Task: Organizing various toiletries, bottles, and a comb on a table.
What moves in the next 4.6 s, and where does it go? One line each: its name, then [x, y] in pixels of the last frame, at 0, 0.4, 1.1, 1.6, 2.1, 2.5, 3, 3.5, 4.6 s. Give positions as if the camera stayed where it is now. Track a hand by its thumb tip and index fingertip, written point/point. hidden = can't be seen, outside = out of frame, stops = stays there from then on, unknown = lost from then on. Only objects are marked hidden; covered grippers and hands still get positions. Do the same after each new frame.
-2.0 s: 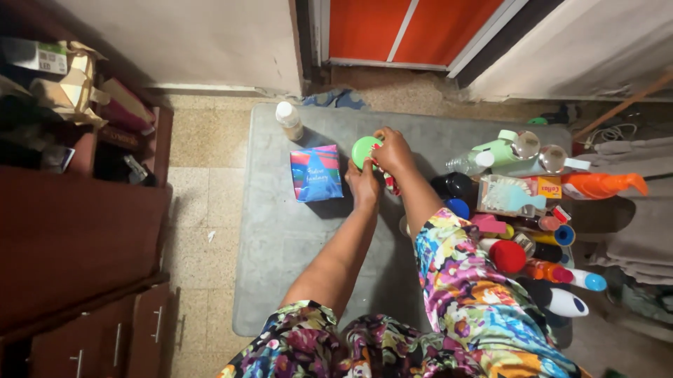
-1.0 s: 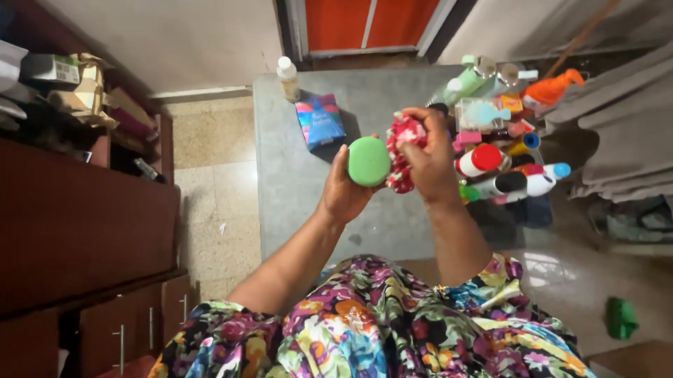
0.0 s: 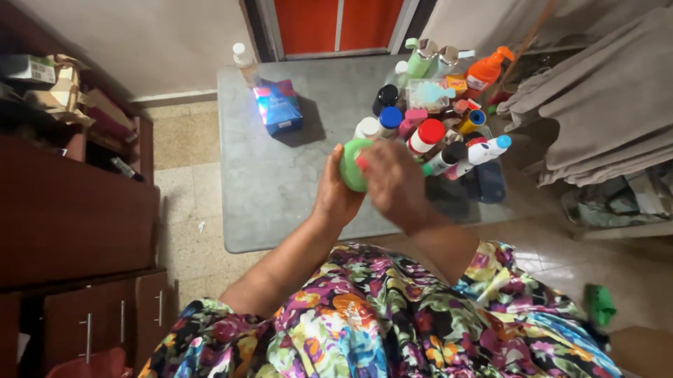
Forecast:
round green case: [356, 165] [353, 165] [353, 171] [358, 174] [361, 165] [367, 169] [379, 171] [375, 163] [384, 182]
red patterned cloth: [363, 163] [350, 182] [353, 186] [372, 161] [379, 160] [373, 157] [401, 150] [412, 196] [408, 176]
left hand: [335, 146]/[366, 143] [331, 151]/[364, 145] [333, 161]/[362, 157] [333, 160]/[363, 157] [333, 150]/[368, 149] [346, 150]/[377, 154] [367, 156]/[390, 159] [352, 146]/[371, 146] [373, 156]/[388, 159]
right hand: [367, 166]/[365, 153] [361, 183]/[356, 169] [360, 189]/[354, 176] [371, 165]/[367, 155] [377, 164]/[374, 154] [376, 161]/[373, 149] [399, 145]/[399, 141] [411, 172]/[409, 168] [405, 160]/[401, 157]

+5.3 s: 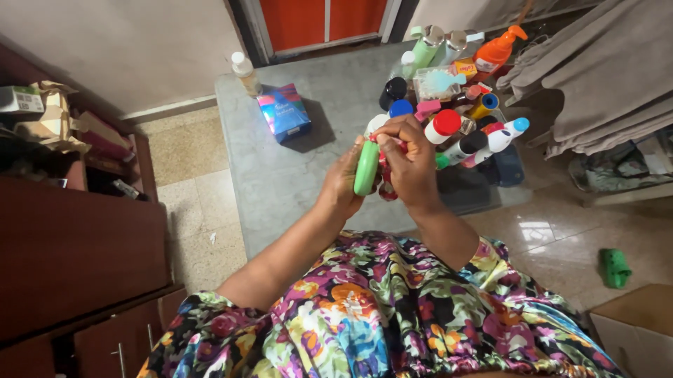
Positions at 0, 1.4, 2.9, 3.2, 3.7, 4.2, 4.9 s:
round green case: [366, 168] [343, 167] [345, 155] [349, 166] [342, 173] [335, 173] [342, 183]
red patterned cloth: [384, 175] [345, 151] [334, 174] [355, 147] [342, 154] [334, 162] [339, 154]
left hand: [355, 141]/[374, 150] [325, 141]/[357, 138] [320, 138]/[362, 133] [327, 145]/[357, 141] [323, 150]/[353, 145] [321, 148]/[353, 144] [323, 161]/[347, 159]
right hand: [378, 138]/[377, 137] [352, 163]/[345, 155] [342, 191]/[333, 181] [361, 162]/[354, 154] [350, 168]/[342, 157] [342, 175]/[334, 166] [345, 170]/[337, 161]

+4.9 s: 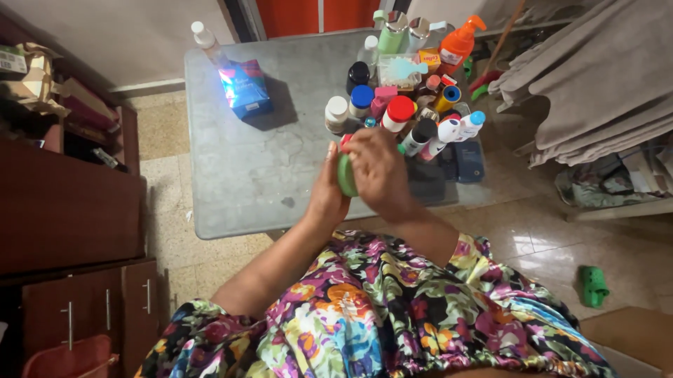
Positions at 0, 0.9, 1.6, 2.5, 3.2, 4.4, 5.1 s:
round green case: [346, 173] [358, 166] [363, 174] [351, 168] [355, 176] [364, 175] [353, 174]
red patterned cloth: [347, 142] [391, 177] [377, 166] [357, 169] [368, 165] [373, 162] [374, 179]
left hand: [328, 149]/[352, 148] [343, 153]/[354, 144] [353, 143]/[371, 141] [343, 141]/[368, 144] [346, 149]/[364, 150] [373, 200]/[378, 145] [356, 185]/[359, 135]
right hand: [352, 159]/[345, 149] [387, 149]/[382, 144] [379, 153]/[377, 146] [355, 176]/[354, 164] [376, 157]/[361, 141] [374, 155]/[373, 153] [374, 154]/[369, 152]

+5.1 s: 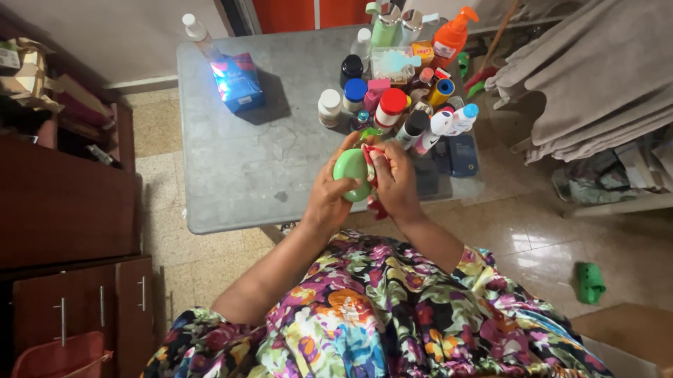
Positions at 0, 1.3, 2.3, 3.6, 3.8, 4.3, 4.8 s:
red patterned cloth: [373, 178] [365, 160] [364, 163] [356, 172] [382, 175] [375, 176] [381, 210]
left hand: [355, 185]/[358, 134] [372, 189]/[368, 163] [375, 191]/[374, 171] [374, 191]/[372, 170] [373, 186]/[369, 159] [362, 177]/[360, 158] [351, 181]/[348, 175]
right hand: [373, 153]/[368, 151] [361, 161]/[361, 154] [362, 165]/[363, 156] [358, 168]/[358, 160] [381, 142]/[375, 146] [375, 151]/[369, 150] [376, 182]/[372, 184]

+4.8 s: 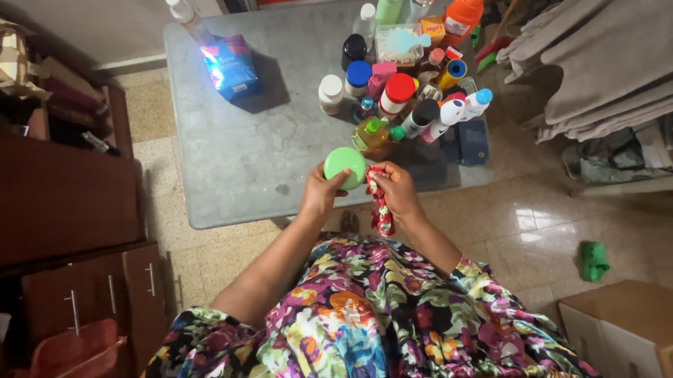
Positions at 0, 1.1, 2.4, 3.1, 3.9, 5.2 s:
round green case: [345, 168] [376, 134] [366, 141] [349, 134] hidden hidden
red patterned cloth: [379, 201] [402, 178] [370, 195] [346, 188] [246, 64] [234, 39]
clear bottle with white cap and yellow label: [189, 20] [189, 20] [189, 20] [189, 20] [189, 20] [173, 1]
left hand: [348, 170]/[345, 164] [366, 140]/[361, 128] [361, 150]/[351, 140] [323, 158]/[317, 150] [210, 53]/[194, 44] [195, 21]/outside
right hand: [374, 172]/[369, 174] [398, 149]/[396, 144] [363, 173]/[375, 155] [338, 165]/[337, 160] [231, 41]/[229, 35] [220, 15]/[216, 4]

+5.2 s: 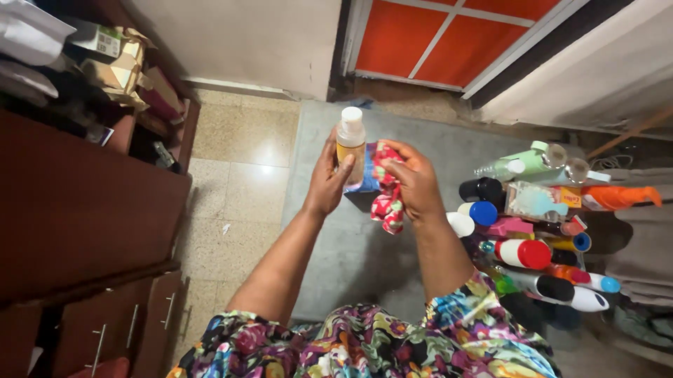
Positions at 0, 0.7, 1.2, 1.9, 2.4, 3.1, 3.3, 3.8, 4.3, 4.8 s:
red patterned cloth: [388, 187] [443, 308] [462, 371] outside outside outside outside outside outside outside
clear bottle with white cap and yellow label: [350, 148] [436, 230] [465, 274] [469, 327] [470, 330] [501, 352] [500, 346] [501, 356] [497, 334] [480, 298]
left hand: [355, 158]/[344, 126] [423, 253]/[450, 232] [451, 307]/[482, 283] [467, 358]/[494, 318] [482, 377]/[487, 321] outside/[529, 337] outside/[525, 336] outside/[530, 353] outside/[523, 326] [479, 322]/[505, 306]
right hand: [385, 162]/[381, 144] [446, 313]/[453, 307] [467, 367]/[473, 375] outside outside outside outside outside outside outside

